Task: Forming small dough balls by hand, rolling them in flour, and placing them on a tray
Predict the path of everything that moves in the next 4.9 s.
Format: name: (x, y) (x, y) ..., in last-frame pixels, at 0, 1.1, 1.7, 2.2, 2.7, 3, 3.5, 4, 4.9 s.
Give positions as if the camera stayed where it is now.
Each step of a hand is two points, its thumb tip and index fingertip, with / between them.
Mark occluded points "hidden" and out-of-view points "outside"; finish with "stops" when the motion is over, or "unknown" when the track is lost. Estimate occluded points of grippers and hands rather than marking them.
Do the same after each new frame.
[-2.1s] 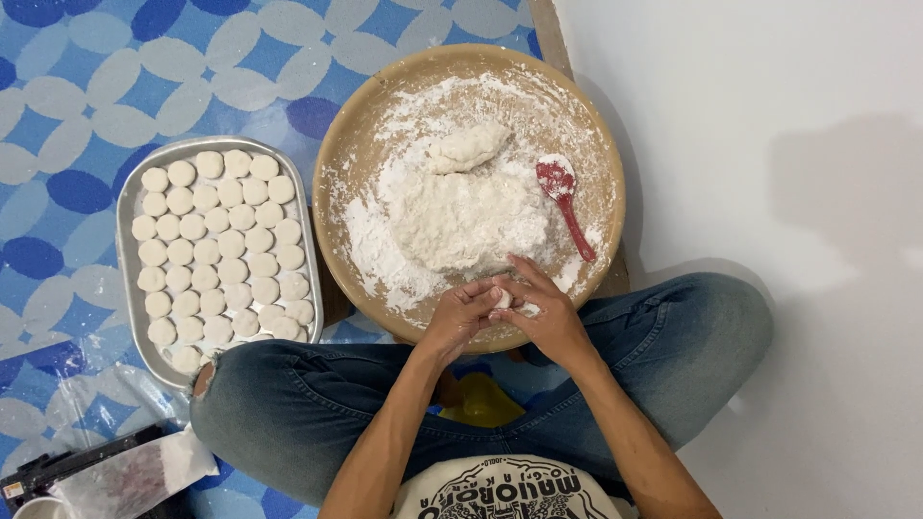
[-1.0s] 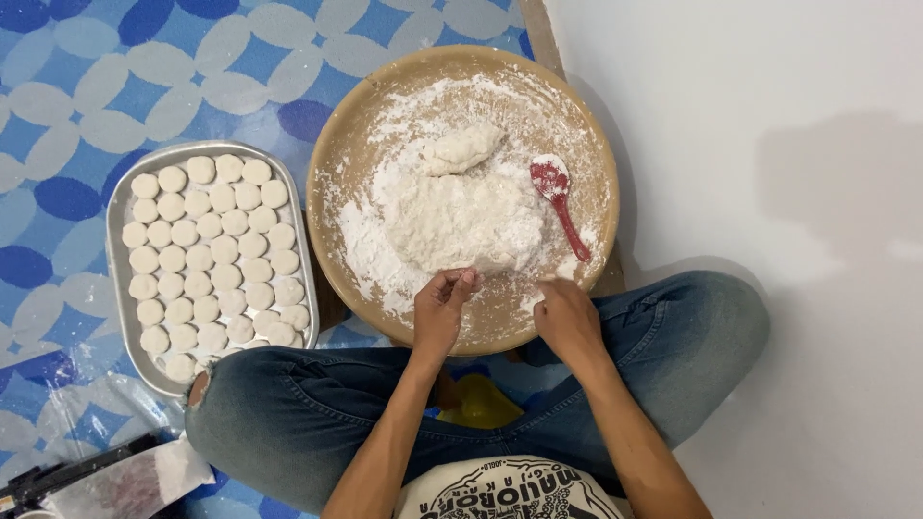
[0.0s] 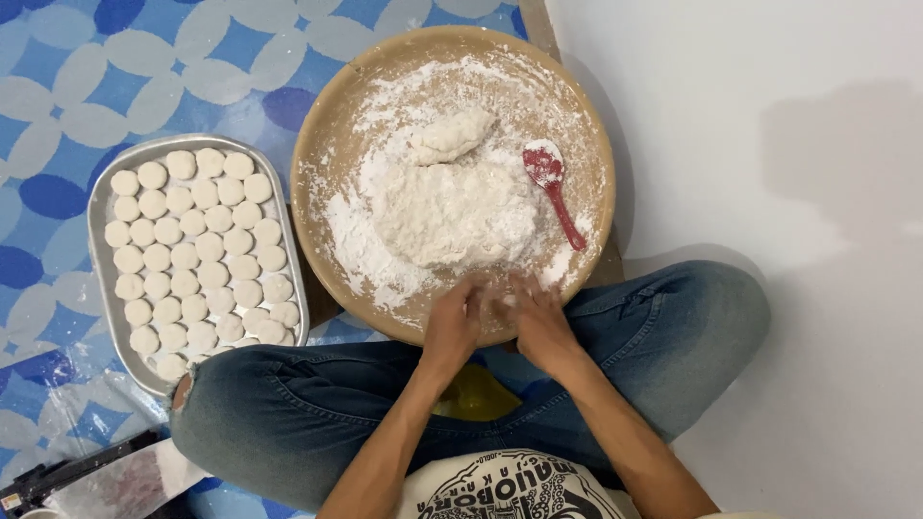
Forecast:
small white dough ball: (508, 300) hidden hidden (541, 270) (525, 289) (514, 303) hidden hidden (478, 302)
left hand: (478, 299)/(489, 280) (524, 363)/(513, 295) (485, 313)/(482, 282) (484, 316)/(484, 286) (481, 311)/(486, 287) (516, 321)/(513, 286) (454, 330)/(461, 288) (459, 334)/(472, 302) (480, 286)/(481, 291)
right hand: (506, 316)/(498, 280) (532, 295)/(519, 289) (511, 312)/(520, 279) (528, 279)/(536, 287) (529, 293)/(539, 268) (533, 289)/(541, 298) (481, 342)/(469, 302) (499, 308)/(497, 318) (470, 315)/(471, 283)

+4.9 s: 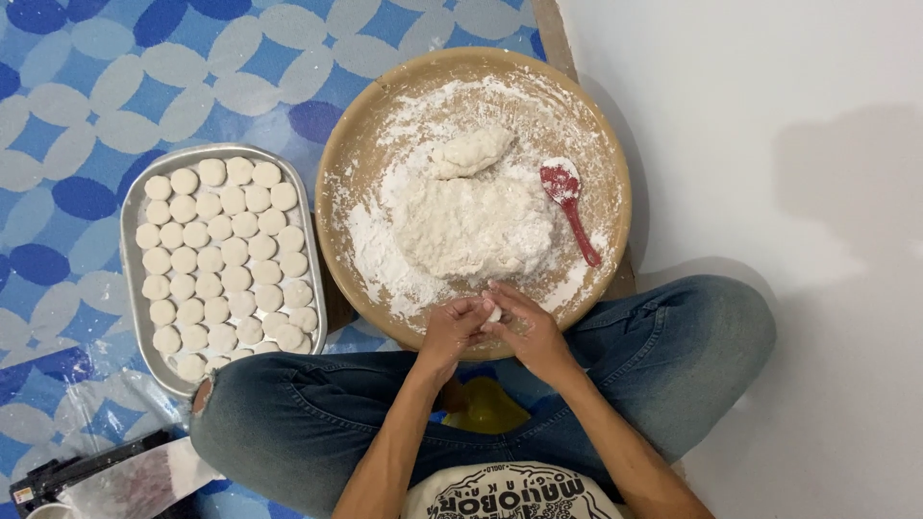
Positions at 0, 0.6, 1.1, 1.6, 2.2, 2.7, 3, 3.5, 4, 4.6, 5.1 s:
left hand: (497, 297)/(497, 303) (506, 313)/(503, 300) (490, 302)/(495, 301) (489, 294)/(492, 295) (531, 355)/(519, 320) (510, 346)/(491, 300) (494, 359)/(489, 313) (489, 347)/(493, 309) (491, 338)/(495, 303) (491, 334)/(494, 301) (486, 329)/(491, 296)
right hand: (486, 325)/(487, 294) (490, 321)/(482, 293) (482, 332)/(487, 284) (550, 287)/(558, 268) (541, 305)/(528, 280) (513, 332)/(505, 299) (508, 337)/(501, 308) (502, 329)/(492, 298) (525, 325)/(525, 292) (517, 323)/(528, 292) (517, 317)/(517, 298)

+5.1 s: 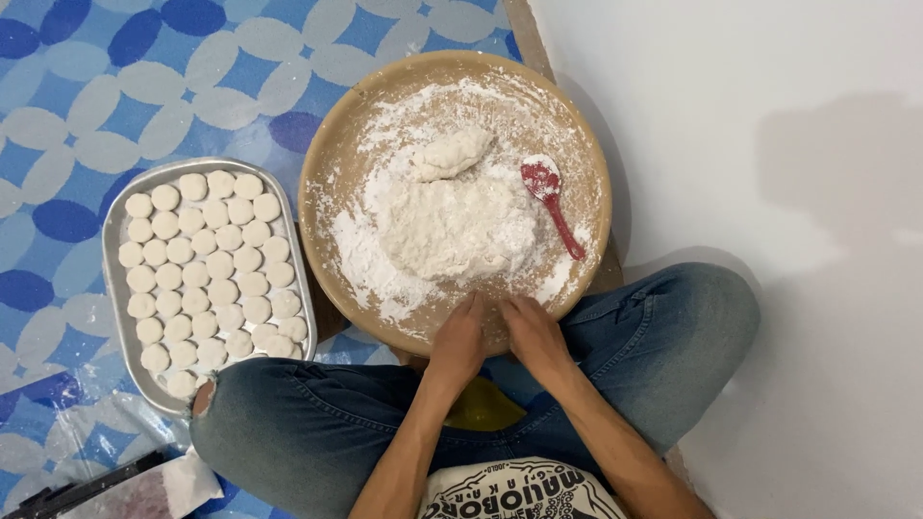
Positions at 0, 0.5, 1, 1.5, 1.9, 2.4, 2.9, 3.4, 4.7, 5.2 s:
left hand: (477, 327)/(480, 294) (500, 310)/(486, 289) (476, 290)/(475, 281) (454, 279)/(495, 288) (446, 277)/(507, 267) (396, 283)/(476, 242) (423, 283)/(491, 237) (409, 280)/(478, 241) (411, 304)/(403, 230) (400, 272)/(463, 232)
right hand: (506, 313)/(506, 295) (502, 302)/(505, 283) (491, 308)/(488, 276) (498, 269)/(464, 224) (512, 292)/(444, 228) (464, 339)/(446, 248) (424, 387)/(406, 283) (408, 359)/(388, 282) (413, 268)/(437, 181) (383, 354)/(377, 258)

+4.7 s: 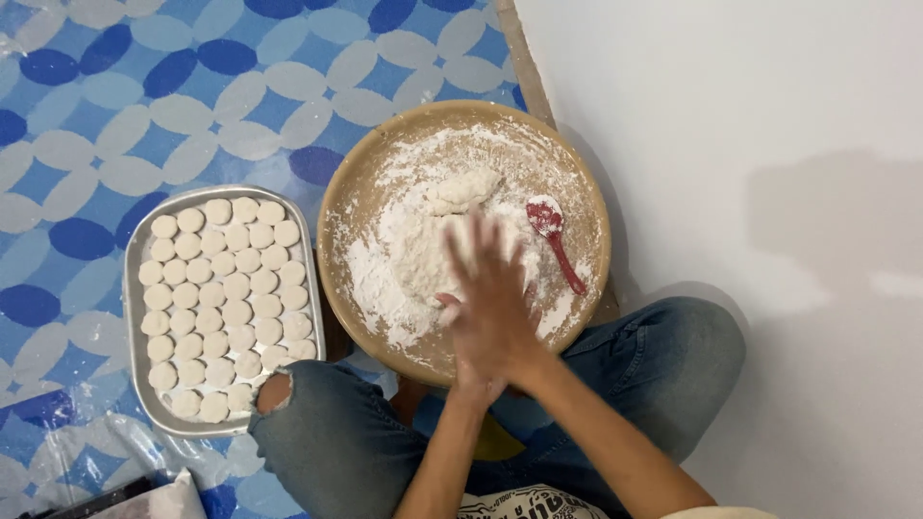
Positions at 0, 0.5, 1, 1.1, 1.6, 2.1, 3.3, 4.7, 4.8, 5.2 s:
left hand: (437, 324)/(429, 258) (419, 297)/(478, 263) (438, 296)/(483, 258) (434, 298)/(481, 259) (405, 310)/(469, 266) (391, 290)/(467, 259) (431, 331)/(438, 251) (431, 305)/(507, 276) (399, 312)/(487, 269) (412, 300)/(488, 258)
right hand: (434, 293)/(460, 216) (405, 372)/(402, 282) (424, 402)/(412, 321) (451, 366)/(447, 287) (439, 368)/(436, 287) (448, 358)/(444, 264) (398, 404)/(386, 309) (398, 441)/(377, 329) (415, 442)/(403, 341) (453, 387)/(427, 265)

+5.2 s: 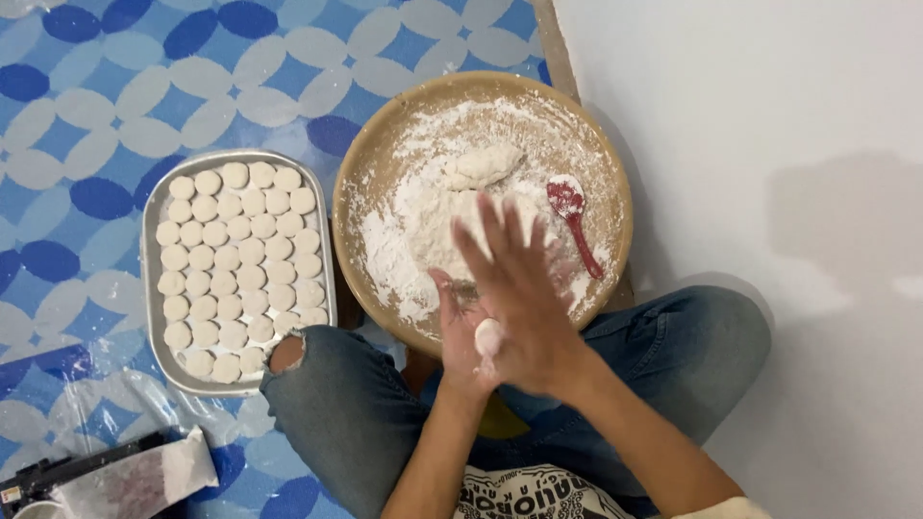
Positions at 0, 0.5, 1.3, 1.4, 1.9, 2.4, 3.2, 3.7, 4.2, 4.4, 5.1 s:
small white dough ball: (489, 336) hidden hidden hidden hidden hidden hidden hidden (540, 315) (538, 310) (541, 322)
left hand: (431, 275)/(510, 237) (429, 268)/(512, 232) (426, 273)/(498, 242) (450, 264)/(524, 243) (435, 292)/(491, 245) (423, 300)/(486, 246) (433, 286)/(467, 243) (435, 296)/(486, 235) (547, 337)/(513, 304) (597, 377)/(558, 323) (529, 368)/(507, 324)
right hand: (475, 359)/(452, 236) (436, 339)/(435, 222) (452, 388)/(435, 265) (445, 386)/(424, 255) (433, 412)/(414, 294) (450, 389)/(443, 273) (489, 378)/(468, 278) (525, 348)/(492, 258) (655, 258)/(593, 234) (620, 263)/(590, 248) (541, 333)/(544, 302)

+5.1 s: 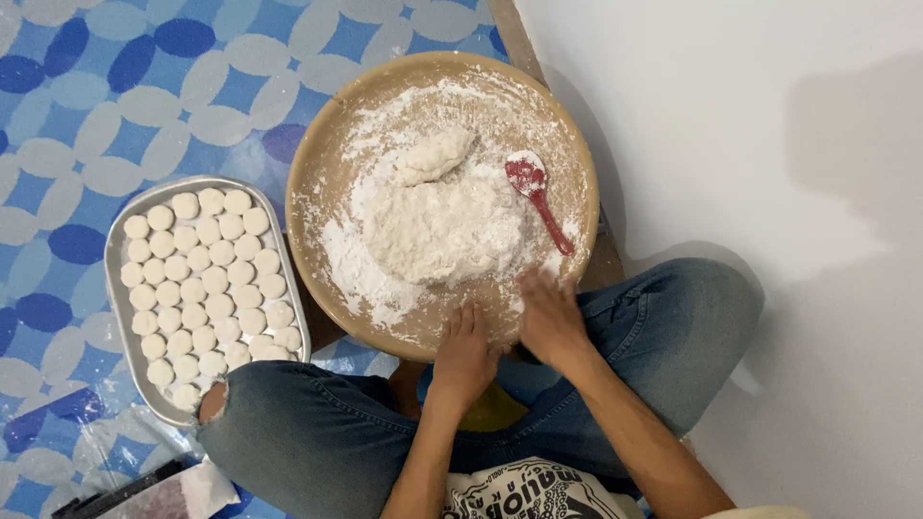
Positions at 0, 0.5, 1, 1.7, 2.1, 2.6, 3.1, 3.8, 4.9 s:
small white dough ball: (516, 304) (503, 297) (489, 290) hidden hidden (473, 288) (445, 309) (482, 305) hidden
left hand: (506, 354)/(480, 311) (517, 357)/(492, 303) (524, 342)/(495, 300) (484, 333)/(464, 308) (484, 343)/(472, 301) (486, 337)/(459, 302) (454, 353)/(428, 309) (506, 337)/(480, 306) (452, 352)/(439, 305)
right hand: (518, 316)/(518, 283) (508, 324)/(508, 304) (525, 302)/(517, 279) (518, 316)/(519, 277) (494, 324)/(484, 296) (488, 328)/(482, 290) (456, 349)/(438, 326) (520, 326)/(508, 290) (474, 333)/(478, 295)

